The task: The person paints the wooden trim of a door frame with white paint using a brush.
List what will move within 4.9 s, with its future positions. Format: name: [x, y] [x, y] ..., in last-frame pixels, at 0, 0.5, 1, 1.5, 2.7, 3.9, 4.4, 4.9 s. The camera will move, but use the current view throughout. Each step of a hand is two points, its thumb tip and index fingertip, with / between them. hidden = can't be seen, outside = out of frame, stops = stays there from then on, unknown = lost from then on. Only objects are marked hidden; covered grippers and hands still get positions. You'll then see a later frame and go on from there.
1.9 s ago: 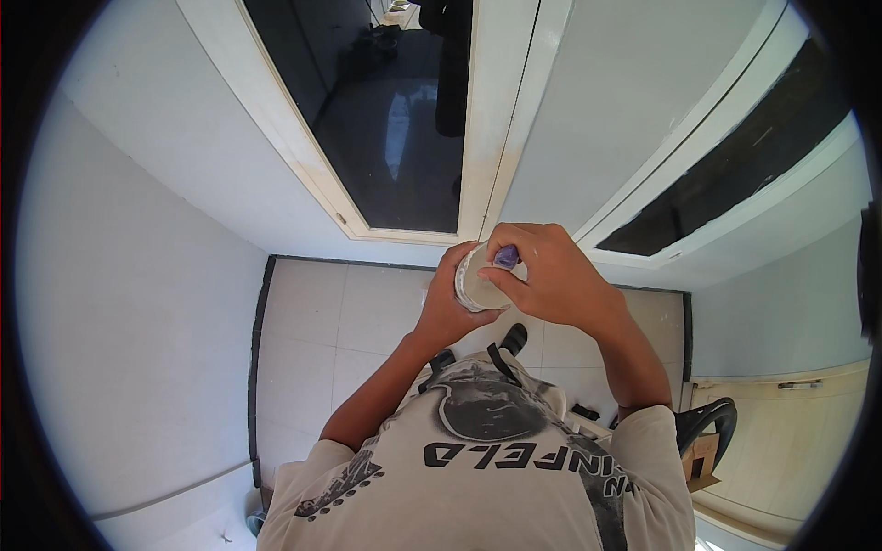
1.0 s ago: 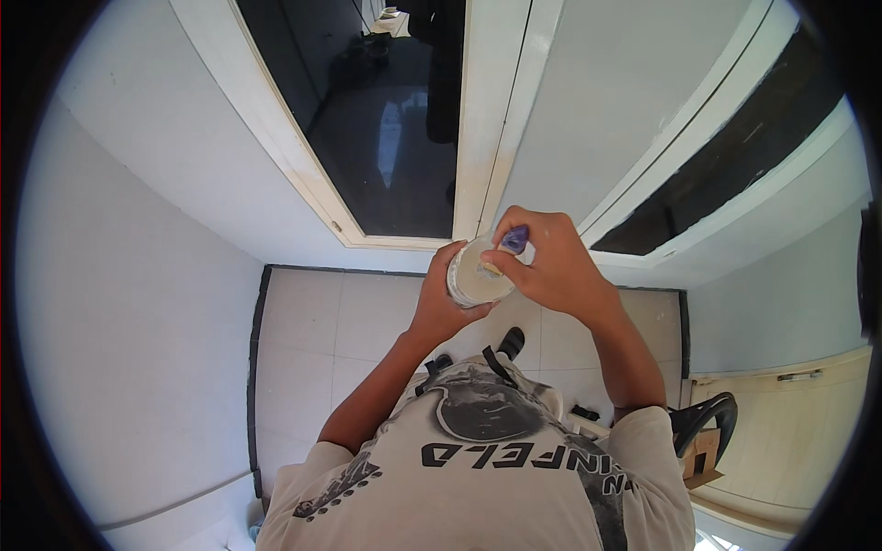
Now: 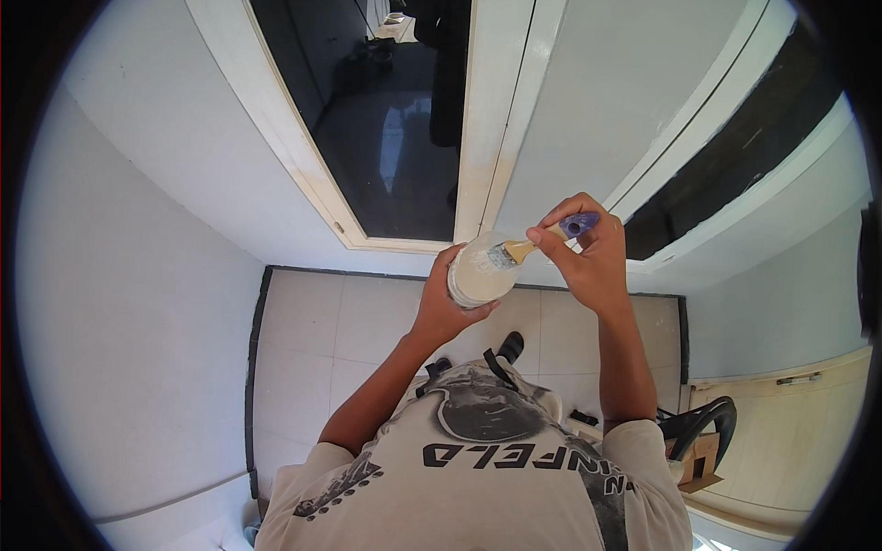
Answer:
plastic cup of white paint: [475, 272] [473, 275] [471, 277] hidden [472, 256] [460, 230] [456, 219] [453, 220]
paintbrush with purple-tipped handle: [529, 245] [522, 248] [493, 256] [487, 250] [532, 219] hidden hidden outside
right hand: [531, 232]/[548, 228] [520, 238]/[538, 234] [478, 267]/[491, 255] [468, 264]/[483, 251] [562, 196]/[567, 201] unknown

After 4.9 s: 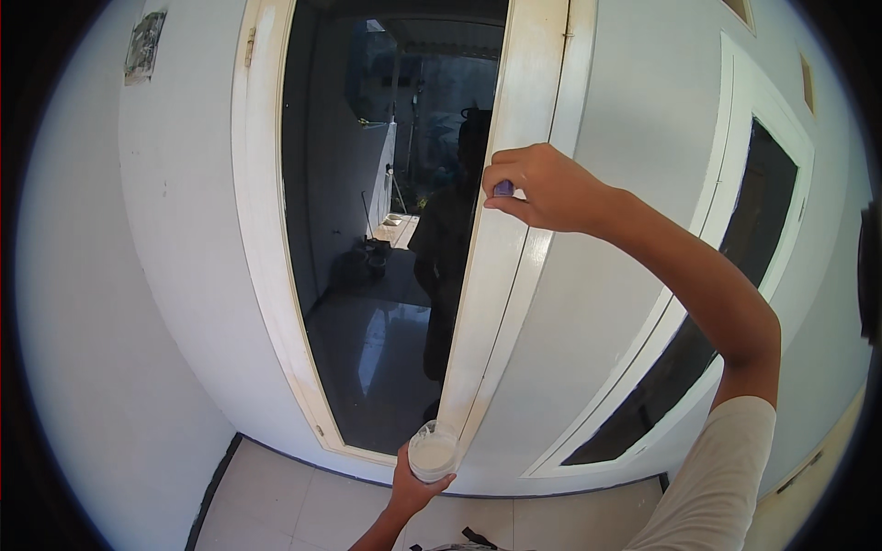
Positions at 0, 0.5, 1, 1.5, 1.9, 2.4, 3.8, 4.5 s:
plastic cup of white paint: [433, 452] [432, 455] [432, 463] [426, 482] [476, 512] outside outside outside
paintbrush with purple-tipped handle: [503, 189] [526, 135] [549, 50] [515, 332] [622, 466] outside outside outside
left hand: [454, 477]/[418, 443] [454, 482]/[417, 445] [454, 489]/[418, 452] [446, 508]/[414, 466] [483, 541]/[471, 492] outside outside outside
right hand: [493, 188]/[502, 182] [528, 139]/[525, 136] [533, 62]/[541, 58] [517, 340]/[524, 337] [641, 469]/[642, 470] outside outside outside

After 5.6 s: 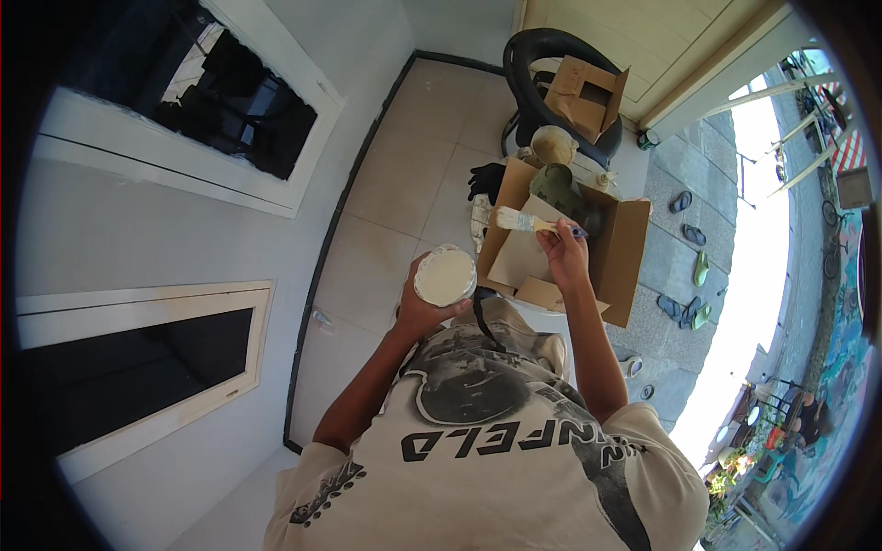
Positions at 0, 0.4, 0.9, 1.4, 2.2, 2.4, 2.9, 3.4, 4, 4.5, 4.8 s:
plastic cup of white paint: [445, 275] [462, 280] [462, 284] [449, 277] [438, 271] [450, 272] [456, 267] [460, 268] stops
paintbrush with purple-tipped handle: [540, 225] [482, 187] [463, 168] [436, 181] [405, 227] [413, 229] [412, 233] [418, 232] [424, 228] [415, 227] [422, 224]
folded cardboard sheet: [525, 251] [525, 251] [525, 251] [525, 251] [525, 251] [525, 251] [538, 246] [568, 238] [618, 257] [635, 259] [614, 251]
left hand: [467, 305]/[438, 255] [486, 316]/[452, 246] [486, 320]/[450, 250] [473, 319]/[438, 241] [461, 316]/[435, 230] [469, 314]/[444, 232] [475, 310]/[445, 230] [480, 310]/[455, 231] [482, 307]/[460, 227] stops
right hand: [561, 222]/[559, 223] [517, 176]/[510, 175] [494, 166]/[476, 172] [470, 187]/[458, 183] [458, 241]/[450, 233] [465, 244]/[455, 238] [505, 239]/[497, 223] [585, 225]/[583, 214] [672, 243]/[674, 238] [691, 256]/[694, 253] [660, 249]/[665, 249]

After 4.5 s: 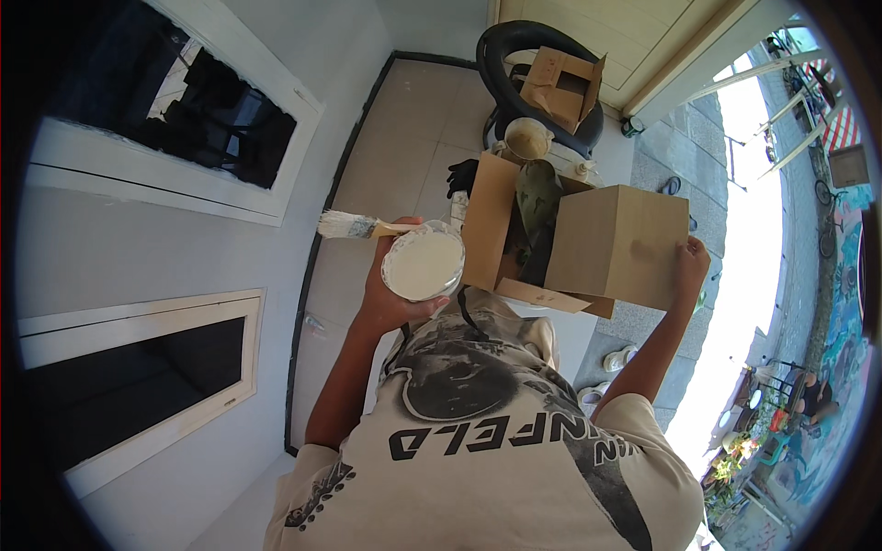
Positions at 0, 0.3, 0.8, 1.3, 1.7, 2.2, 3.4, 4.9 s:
plastic cup of white paint: [423, 262] [429, 260] [422, 263] [416, 267] [414, 267] [415, 268] [417, 271] [406, 272]
paintbrush with purple-tipped handle: [382, 229] [388, 225] [382, 230] [376, 238] [373, 238] [374, 238] [374, 241] [363, 249]
folded cardboard sheet: [616, 248] [593, 241] stops
large open cardboard box: [532, 244] [532, 244] [532, 244] [532, 244] [535, 241] [549, 242] stops
left hand: [447, 302]/[419, 223] [450, 300]/[423, 221] [446, 305]/[416, 225] [440, 309]/[407, 232] [440, 305]/[406, 231] [441, 307]/[408, 231] [442, 309]/[408, 235] [434, 307]/[392, 239]
right hand: [678, 242]/[681, 238] [645, 237]/[651, 236] [480, 219]/[479, 201] [516, 224]/[516, 214] [459, 245]/[456, 228] [489, 275]/[491, 254] [546, 280]/[530, 260] [510, 238]/[507, 227]

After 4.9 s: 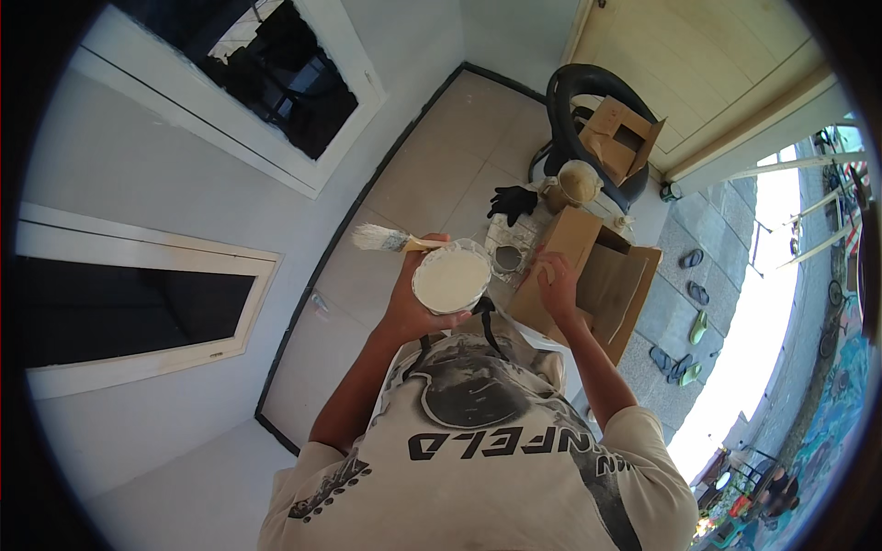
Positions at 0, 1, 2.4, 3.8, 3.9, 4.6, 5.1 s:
plastic cup of white paint: [451, 277] [404, 308] [537, 216] [533, 230] stops
paintbrush with purple-tipped handle: [413, 244] [418, 246] [599, 225] [593, 227] [590, 227] [559, 188] [421, 211]
left hand: [466, 317]/[444, 242] [440, 339]/[444, 269] [536, 240]/[539, 212] [521, 253]/[528, 226] [506, 245]/[510, 221] [331, 322]/[349, 249] [164, 547]/outside
right hand: [542, 271]/[542, 261] [460, 263]/[454, 259] [601, 242]/[595, 241] [595, 254]/[590, 254] [593, 253]/[588, 253] [565, 216]/[558, 214] [444, 243]/[440, 241]

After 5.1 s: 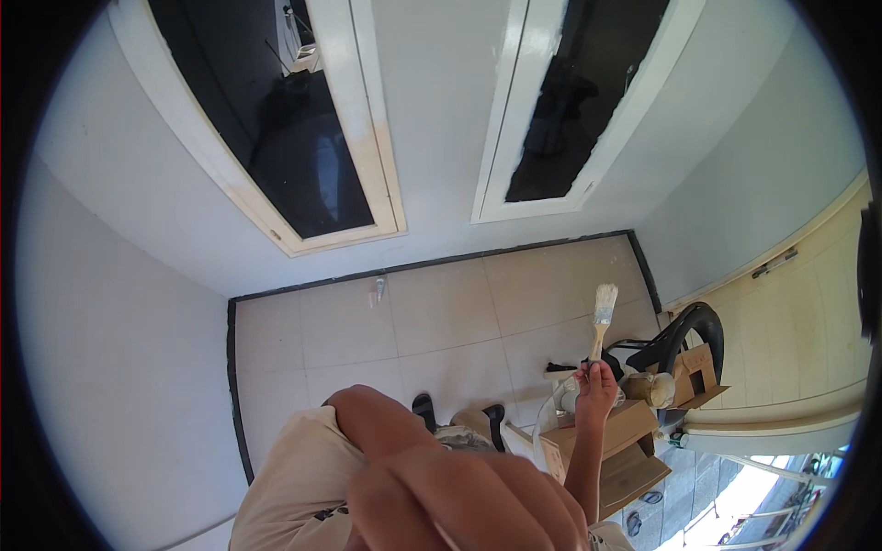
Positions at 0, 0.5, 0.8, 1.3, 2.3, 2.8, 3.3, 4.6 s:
paintbrush with purple-tipped handle: [599, 333] [535, 320] [523, 324] [559, 337] [627, 393] [607, 391] [614, 396] [615, 401]
right hand: [595, 366]/[591, 362] [537, 356]/[530, 352] [530, 362]/[524, 357] [559, 375]/[554, 371] [625, 390]/[628, 390] [606, 390]/[608, 389] [613, 396]/[617, 393] [614, 402]/[618, 399]

